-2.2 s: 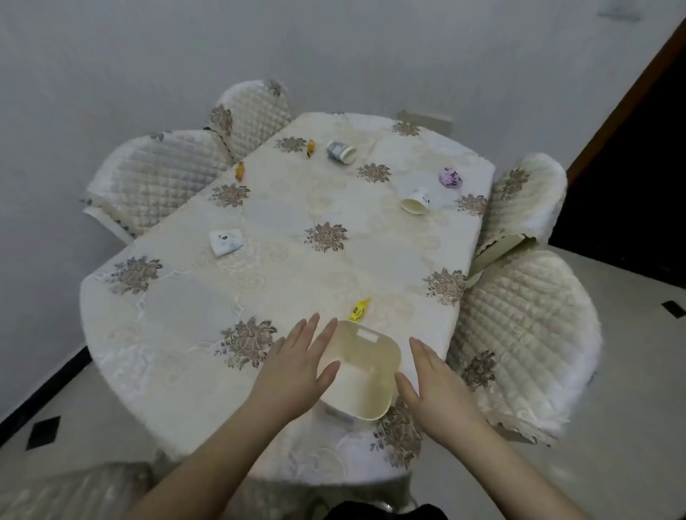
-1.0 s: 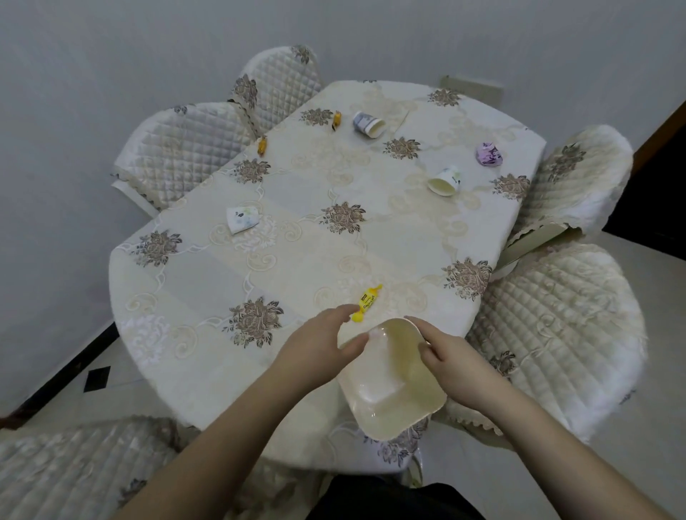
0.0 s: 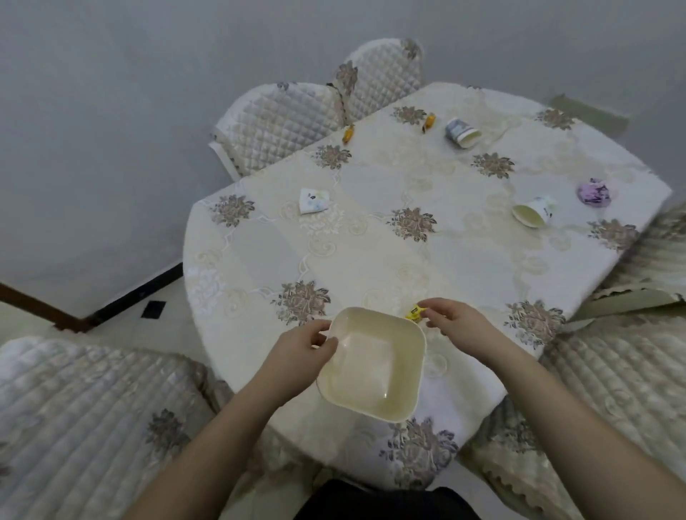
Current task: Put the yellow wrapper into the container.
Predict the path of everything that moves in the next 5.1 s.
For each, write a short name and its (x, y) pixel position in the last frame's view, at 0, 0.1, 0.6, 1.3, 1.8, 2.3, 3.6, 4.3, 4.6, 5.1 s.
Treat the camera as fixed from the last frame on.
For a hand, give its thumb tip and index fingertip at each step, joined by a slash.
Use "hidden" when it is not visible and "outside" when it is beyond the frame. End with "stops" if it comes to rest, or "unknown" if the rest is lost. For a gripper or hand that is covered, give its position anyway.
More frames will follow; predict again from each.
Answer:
cream square plastic container: (372, 362) (363, 355) (328, 345) (339, 354) (321, 355) (312, 374) outside outside outside outside
yellow candy wrapper: (416, 313) (416, 313) (406, 322) (388, 348) (304, 382) (300, 407) outside hidden outside outside
left hand: (332, 337)/(345, 329) (321, 337)/(331, 326) (288, 340)/(291, 325) (306, 348)/(307, 323) (286, 343)/(290, 321) (270, 360)/(279, 336) outside unknown
right hand: (427, 310)/(416, 305) (420, 315)/(412, 300) (414, 325)/(411, 313) (386, 361)/(388, 341) (376, 373)/(387, 333) (380, 404)/(393, 368) outside outside outside outside

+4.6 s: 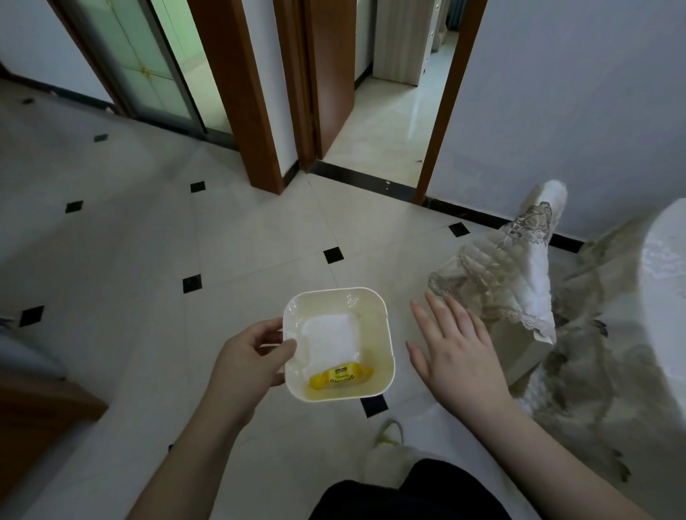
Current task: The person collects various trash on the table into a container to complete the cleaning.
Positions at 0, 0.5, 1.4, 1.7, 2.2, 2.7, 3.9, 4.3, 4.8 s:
cream square plastic container: (339, 344) (381, 241) (375, 120) (400, 80) (474, 60) (545, 47) outside outside outside
yellow candy wrapper: (341, 375) (379, 260) (375, 140) (391, 99) (465, 76) (533, 61) (680, 68) outside outside
left hand: (290, 343)/(292, 321) (343, 235)/(347, 217) (350, 103)/(354, 98) (378, 64)/(384, 59) (455, 49)/(464, 40) (528, 34)/(537, 29) outside outside outside
right hand: (415, 340)/(423, 308) (445, 243)/(447, 228) (424, 120)/(432, 105) (438, 90)/(449, 77) (510, 75)/(523, 73) (571, 61)/(584, 63) outside outside outside

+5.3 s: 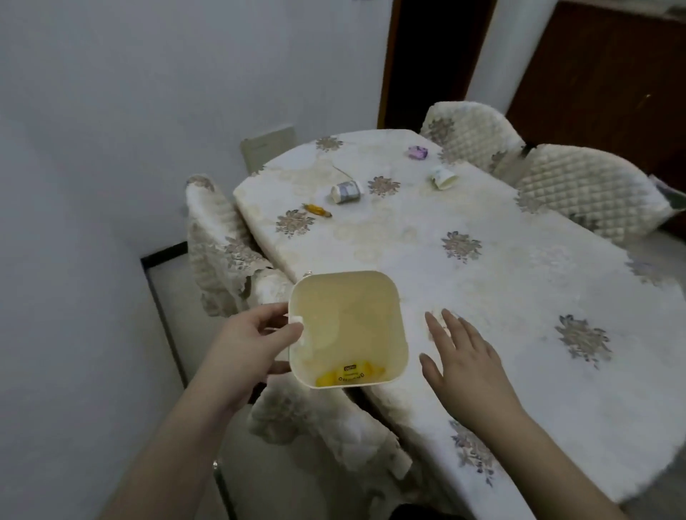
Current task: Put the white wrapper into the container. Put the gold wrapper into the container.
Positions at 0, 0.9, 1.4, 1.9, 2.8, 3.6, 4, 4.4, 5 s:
cream square plastic container: (348, 329) (397, 297) (384, 296) (380, 288) (403, 322) (387, 317) (382, 305) (351, 285) (300, 239)
yellow candy wrapper: (349, 373) (392, 322) (375, 315) (370, 309) (384, 345) (374, 346) (376, 338) (352, 320) (315, 271)
flattened white floral paper wrapper: (444, 323) (444, 323) (440, 323) (452, 338) (411, 306) (377, 331) (373, 323) (350, 302) (308, 261)
left hand: (297, 326)/(300, 303) (366, 282)/(365, 270) (355, 280)/(357, 269) (351, 277)/(359, 264) (379, 301)/(392, 291) (359, 295)/(371, 286) (352, 286)/(362, 280) (320, 271)/(327, 262) (268, 231)/(275, 226)
right hand: (422, 352)/(432, 310) (440, 317)/(452, 297) (431, 325)/(450, 304) (450, 326)/(463, 313) (410, 313)/(408, 298) (424, 337)/(447, 313) (428, 336)/(452, 309) (415, 333)/(432, 305) (357, 300)/(369, 273)

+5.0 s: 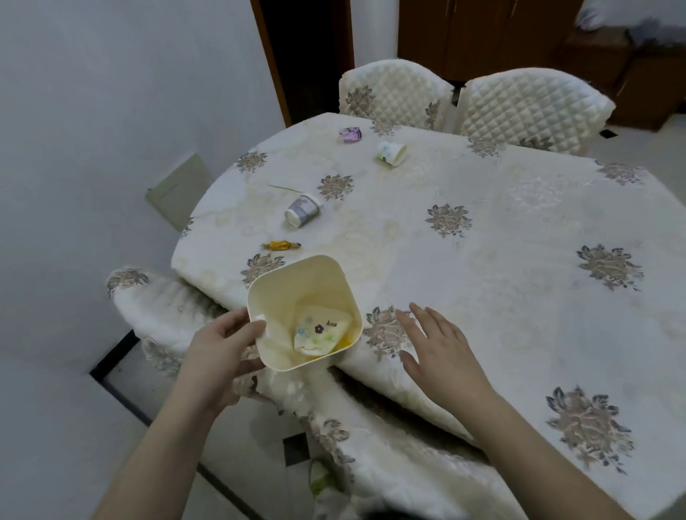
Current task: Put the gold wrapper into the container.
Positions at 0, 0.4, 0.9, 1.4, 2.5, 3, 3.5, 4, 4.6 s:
cream square plastic container: (304, 312) (253, 289) (237, 285) (250, 280) (281, 290) (236, 292) (125, 289) (30, 244) (77, 227)
yellow candy wrapper: (342, 343) (270, 323) (243, 316) (255, 312) (279, 332) (257, 331) (142, 332) (40, 285) (80, 260)
flattened white floral paper wrapper: (322, 329) (264, 301) (239, 294) (251, 289) (285, 299) (253, 301) (142, 294) (33, 256) (82, 233)
gold candy wrapper: (330, 325) (330, 325) (325, 325) (341, 299) (283, 315) (252, 319) (148, 312) (40, 269) (85, 246)
left hand: (261, 323)/(266, 310) (211, 295)/(214, 280) (198, 289)/(202, 274) (209, 283)/(213, 267) (238, 293)/(244, 277) (190, 303)/(197, 289) (69, 309)/(71, 293) outside (36, 240)/(30, 227)
right hand: (402, 350)/(400, 311) (347, 328)/(345, 297) (345, 337)/(335, 323) (345, 307)/(344, 293) (333, 293)/(343, 256) (312, 289)/(313, 256) (225, 289)/(215, 255) (140, 267)/(130, 242) (167, 244)/(161, 219)

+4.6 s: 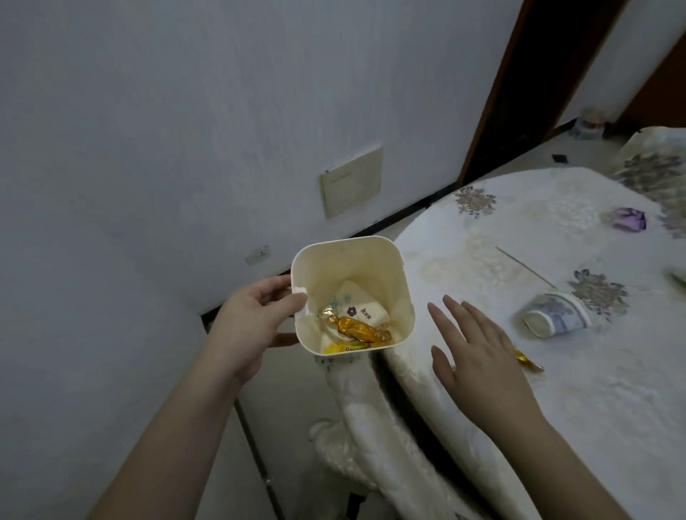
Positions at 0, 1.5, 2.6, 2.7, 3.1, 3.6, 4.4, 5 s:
cream square plastic container: (353, 296) (433, 244) (446, 250) (441, 251) (433, 248) (424, 227) (441, 244) (449, 239)
yellow candy wrapper: (345, 347) (399, 262) (420, 270) (415, 269) (406, 258) (397, 218) (409, 234) (413, 232)
flattened white floral paper wrapper: (356, 307) (428, 250) (449, 260) (444, 258) (434, 251) (425, 220) (437, 238) (445, 237)
gold candy wrapper: (356, 329) (414, 260) (433, 269) (428, 268) (419, 259) (407, 225) (414, 245) (419, 244)
gold candy wrapper: (525, 360) (525, 360) (525, 360) (491, 346) (496, 351) (464, 274) (437, 250) (444, 244)
left hand: (303, 294)/(304, 276) (411, 217)/(425, 213) (424, 227)/(437, 226) (419, 227)/(433, 225) (419, 223)/(430, 222) (421, 202)/(436, 203) (437, 214)/(454, 216) (442, 209)/(456, 210)
right hand: (437, 353)/(437, 310) (460, 349)/(500, 328) (500, 351)/(516, 328) (499, 351)/(513, 334) (495, 362)/(503, 355) (449, 258)/(464, 259) (457, 249)/(481, 257) (478, 268)/(508, 276)

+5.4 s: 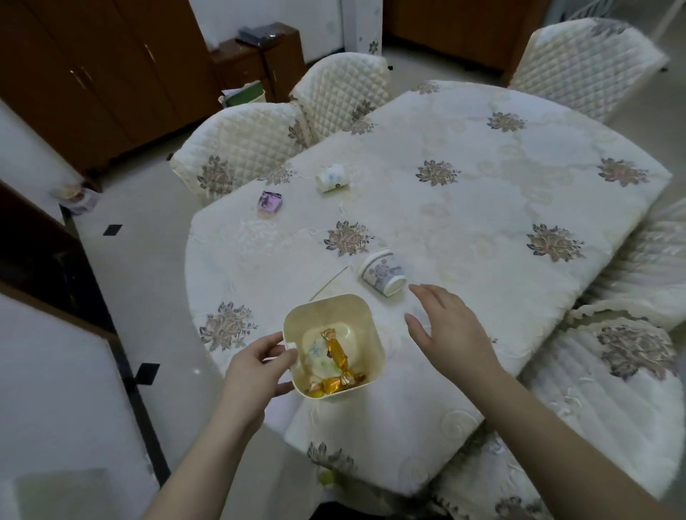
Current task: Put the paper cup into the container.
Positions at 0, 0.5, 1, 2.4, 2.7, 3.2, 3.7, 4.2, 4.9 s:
cream square plastic container: (333, 346) (316, 322) (304, 310) (327, 320) (333, 329) (327, 340) (306, 366) (241, 404) (164, 354)
flattened white floral paper wrapper: (330, 350) (309, 323) (299, 309) (310, 324) hidden hidden hidden hidden hidden
gold candy wrapper: (336, 384) (307, 349) (298, 333) (315, 352) (318, 364) (312, 374) (294, 400) (239, 446) (153, 389)
gold candy wrapper: (337, 353) (289, 303) (281, 284) (293, 302) (303, 352) (293, 370) (281, 411) (230, 463) (83, 389)
blue-gray patterned paper cup: (383, 273) (380, 272) (385, 274) (356, 318) (339, 331) (339, 346) (317, 363) (259, 397) (203, 356)
left hand: (293, 350)/(294, 332) (281, 321)/(281, 304) (270, 312)/(271, 294) (294, 313)/(296, 297) (297, 321)/(300, 307) (289, 331)/(293, 313) (264, 360)/(269, 340) (195, 410)/(201, 388) (125, 352)/(135, 336)
right hand: (410, 316)/(415, 290) (374, 279)/(385, 253) (361, 273)/(392, 249) (324, 341)/(347, 278) (312, 341)/(342, 285) (334, 352)/(365, 308) (347, 375)/(379, 327) (326, 393)/(350, 345) (241, 342)/(271, 310)

